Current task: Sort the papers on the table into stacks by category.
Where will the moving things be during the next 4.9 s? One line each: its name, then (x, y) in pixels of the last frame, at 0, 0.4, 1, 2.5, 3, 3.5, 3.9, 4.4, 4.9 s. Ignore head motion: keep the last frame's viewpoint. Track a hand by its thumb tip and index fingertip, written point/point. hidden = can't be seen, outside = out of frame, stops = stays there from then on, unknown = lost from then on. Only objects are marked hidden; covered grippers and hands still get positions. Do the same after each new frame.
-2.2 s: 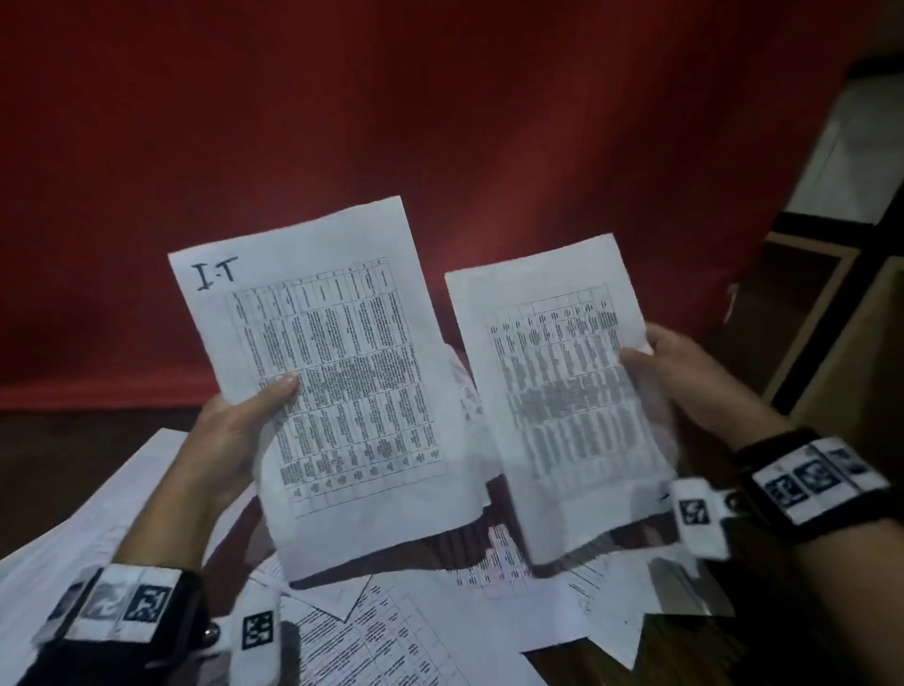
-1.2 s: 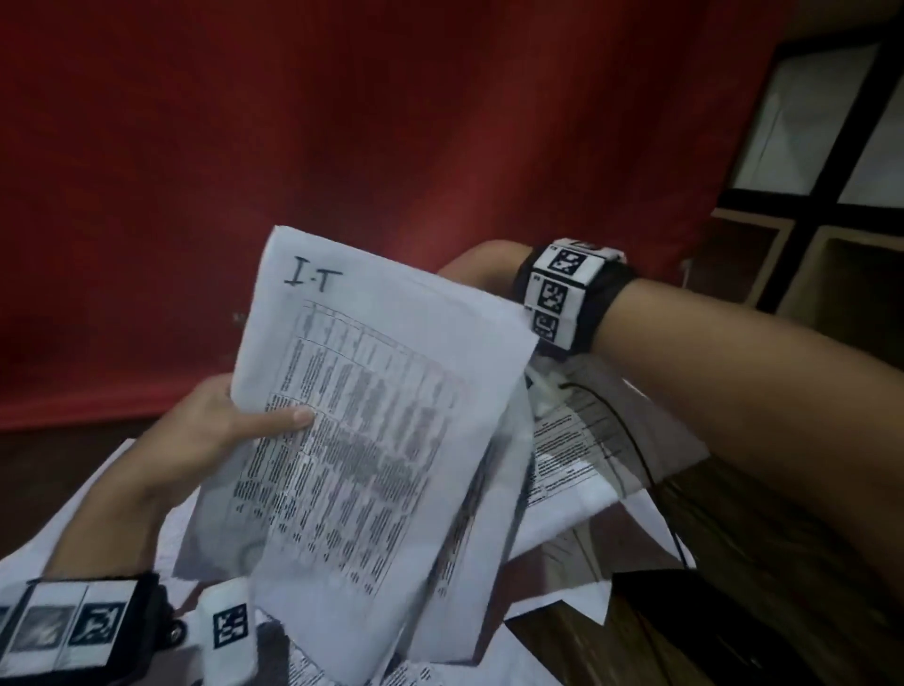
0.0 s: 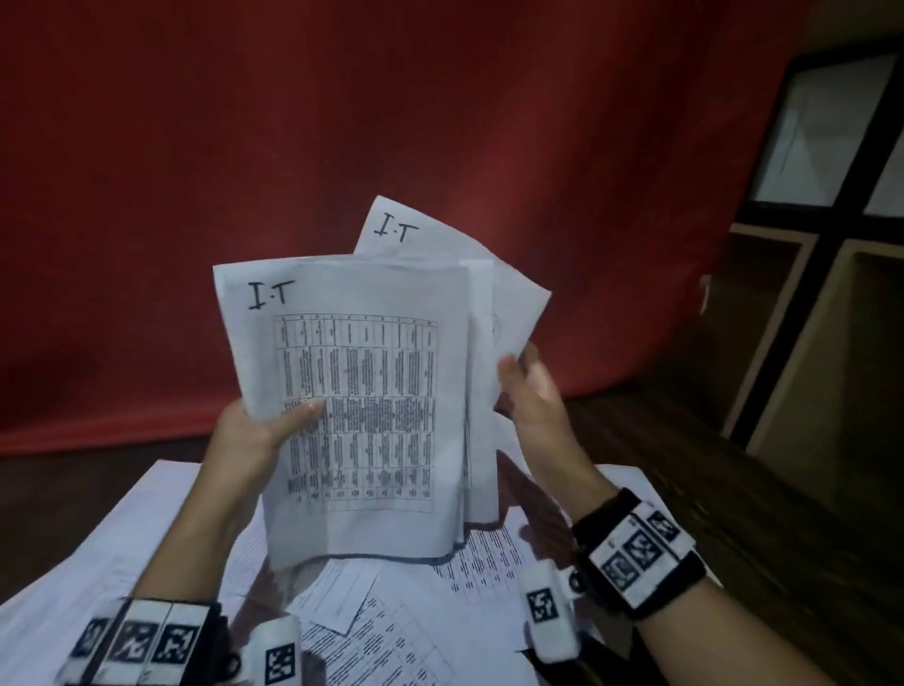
stack of printed papers marked I.T: (360, 410) (409, 435) (398, 429) (190, 363) (191, 369) (192, 375) (237, 382) (230, 378) (247, 392)
printed table sheet marked I.T: (473, 276) (417, 279) hidden hidden hidden hidden hidden hidden hidden
printed table sheets: hidden hidden hidden (499, 433) (460, 452) (599, 508) (501, 520) stops
left hand: (327, 405)/(311, 385) (363, 397)/(318, 363) (348, 411)/(340, 393) (120, 352)/(116, 355) unknown
right hand: (493, 345)/(486, 341) (476, 358)/(489, 336) (462, 397)/(468, 374) (554, 424)/(547, 416) (516, 430)/(508, 424) (644, 485)/(640, 494) (496, 492)/(523, 476) (494, 492)/(514, 473) (500, 481)/(502, 463)

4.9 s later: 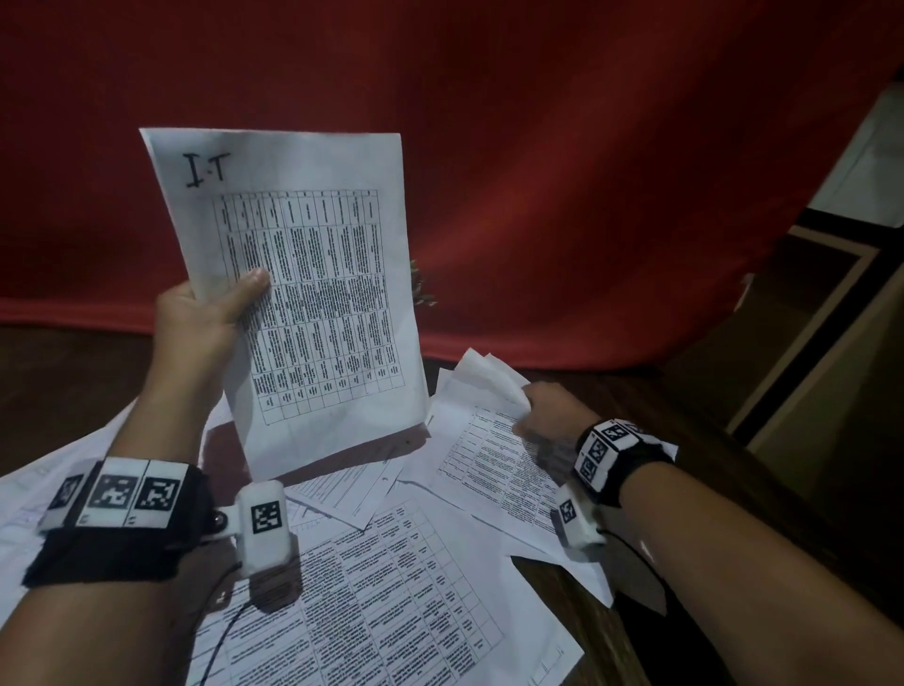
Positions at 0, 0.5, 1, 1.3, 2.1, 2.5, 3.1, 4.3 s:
stack of printed papers marked I.T: (304, 297) (293, 298) (350, 325) (382, 360) (438, 362) (481, 352) (395, 290) (303, 245)
printed table sheets: (506, 467) (546, 409) (541, 330) (482, 341) (480, 354) hidden hidden hidden
printed table sheet: (360, 601) (360, 601) (360, 601) (360, 601) (360, 601) (360, 601) (360, 601) (508, 493)
left hand: (267, 270)/(262, 277) (256, 271)/(251, 278) (319, 292)/(315, 301) (397, 316)/(396, 317) (403, 298)/(420, 294) (445, 326)/(423, 287) (366, 278)/(359, 266) (254, 239)/(230, 231)
right hand: (517, 433)/(521, 417) (574, 342)/(575, 358) (620, 265)/(601, 263) (561, 311)/(543, 313) (551, 330)/(541, 327) (546, 344)/(557, 329) (470, 487)/(496, 498) (473, 406)/(487, 399)

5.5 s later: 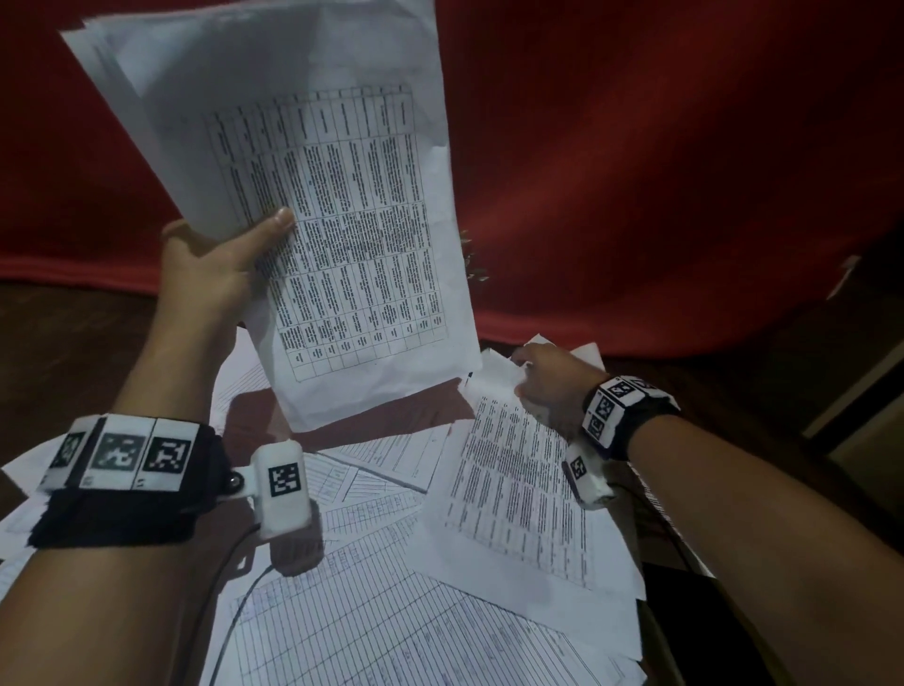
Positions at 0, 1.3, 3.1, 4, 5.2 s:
stack of printed papers marked I.T: (325, 219) (496, 368) hidden (296, 234) (258, 218)
printed table sheet: (525, 495) (648, 371) hidden hidden hidden
printed table sheets marked I.T: (706, 512) (706, 512) (622, 496) (582, 409) (575, 421)
left hand: (291, 214)/(269, 207) (476, 311)/(452, 308) unknown
right hand: (522, 389)/(517, 375) (577, 203)/(627, 120) (638, 461)/(635, 410) (606, 327)/(604, 327) (548, 358)/(555, 350)

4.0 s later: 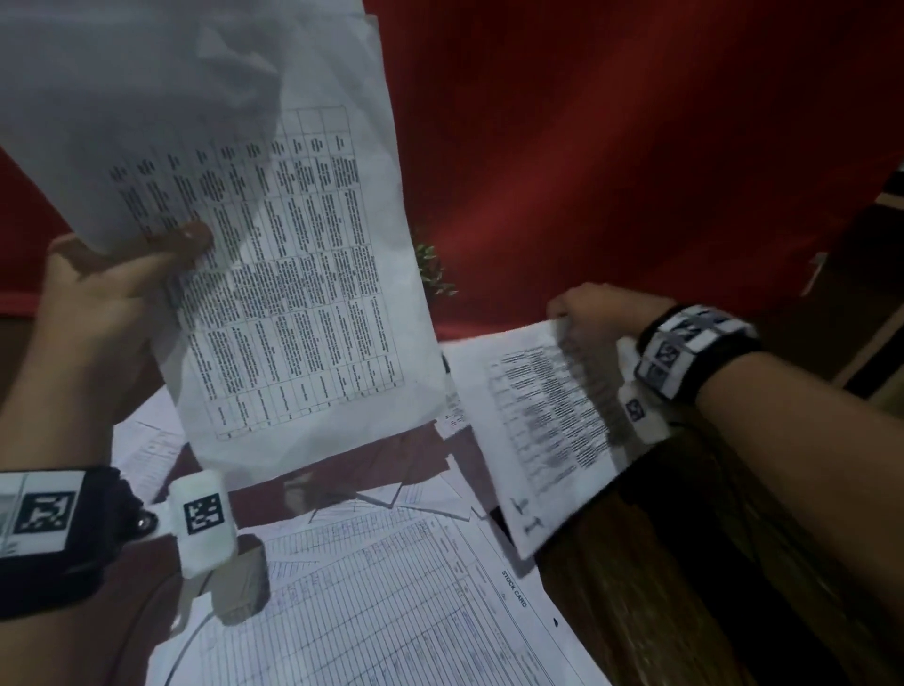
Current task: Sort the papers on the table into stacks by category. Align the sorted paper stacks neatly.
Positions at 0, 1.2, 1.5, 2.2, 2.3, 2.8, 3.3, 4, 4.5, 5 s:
stack of printed papers marked I.T: (247, 262) (216, 248) (256, 249) (477, 339) (486, 341) (516, 339) (496, 367) (521, 374) (663, 285) (673, 267)
printed table sheets marked I.T: (551, 417) (545, 429) (592, 348) (534, 335) (546, 338) hidden hidden hidden hidden hidden
stock card sheets: hidden hidden hidden hidden hidden hidden hidden hidden (372, 430) (374, 453)
left hand: (195, 223)/(202, 209) (144, 215)/(151, 216) (220, 245)/(193, 225) (398, 233)/(436, 273) (377, 228)/(415, 239) (441, 291)/(439, 258) (455, 333)/(432, 324) (464, 341)/(466, 348) (271, 398)/(260, 385) (363, 428)/(354, 395)
right hand: (573, 336)/(571, 335) (520, 368)/(525, 360) (599, 293)/(606, 283) (584, 289)/(596, 278) (587, 293)/(621, 266) (596, 326)/(599, 302) (557, 372)/(547, 353) (572, 385)/(555, 379) (714, 300)/(720, 301) (779, 300)/(730, 289)

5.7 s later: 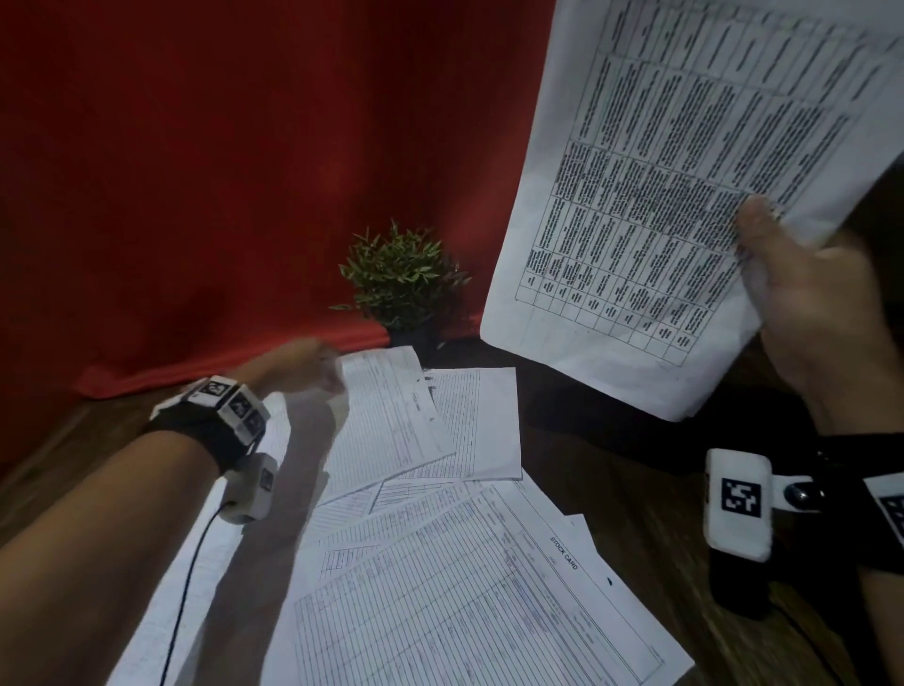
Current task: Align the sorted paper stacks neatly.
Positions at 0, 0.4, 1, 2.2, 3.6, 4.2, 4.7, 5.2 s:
stack of printed papers marked I.T: (671, 184) (691, 180) hidden hidden (624, 413) (608, 360) (578, 365) (540, 277)
stock card sheets: (381, 421) (303, 394) hidden hidden (532, 249) (541, 228) (533, 225) (541, 294)
left hand: (340, 390)/(330, 383) (269, 349)/(272, 347) unknown
right hand: (752, 200)/(719, 218) (783, 180)/(743, 204) unknown

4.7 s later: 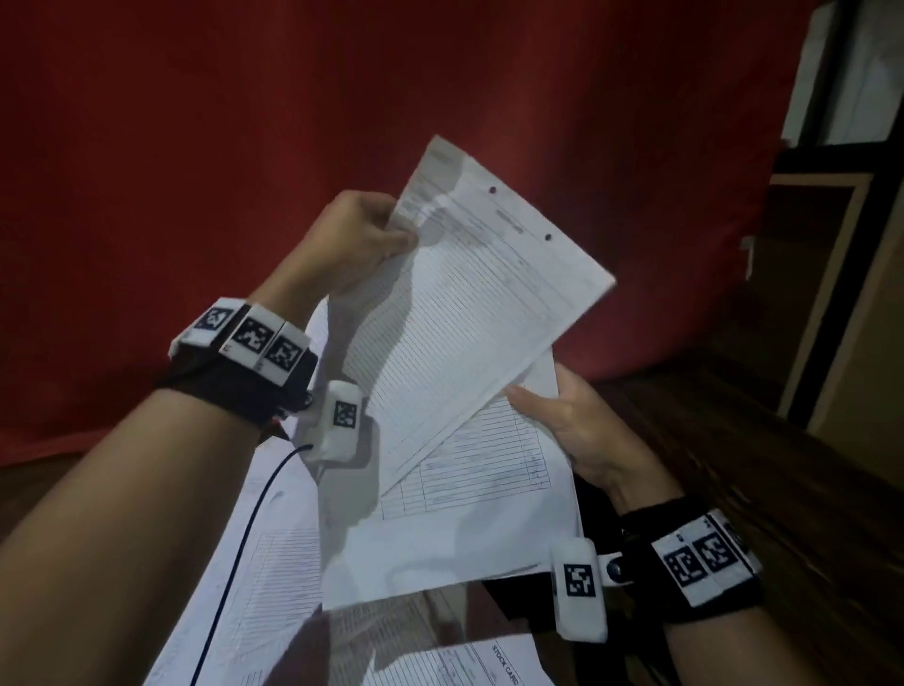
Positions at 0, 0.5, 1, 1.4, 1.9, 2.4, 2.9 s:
stack of printed papers marked I.T: (487, 438) (459, 361) (478, 403) (466, 408) (481, 393) (510, 337) (526, 319)
stock card sheets: (452, 318) (459, 375) (485, 424) (470, 418) hidden hidden hidden
stock card sheet: (424, 651) (424, 651) (424, 651) (424, 651) (424, 651) outside (302, 634)
left hand: (415, 240)/(418, 236) (382, 311)/(378, 300) (406, 332)/(401, 319) (391, 337)/(379, 333) (350, 480)/(349, 462) (309, 593)/(313, 539) (325, 567)/(302, 507)
right hand: (508, 393)/(495, 371) (518, 381)/(510, 349) (534, 359)/(539, 344) (514, 360)/(514, 345) (507, 374)/(517, 372) (546, 337)/(548, 340) (566, 325)/(566, 322)

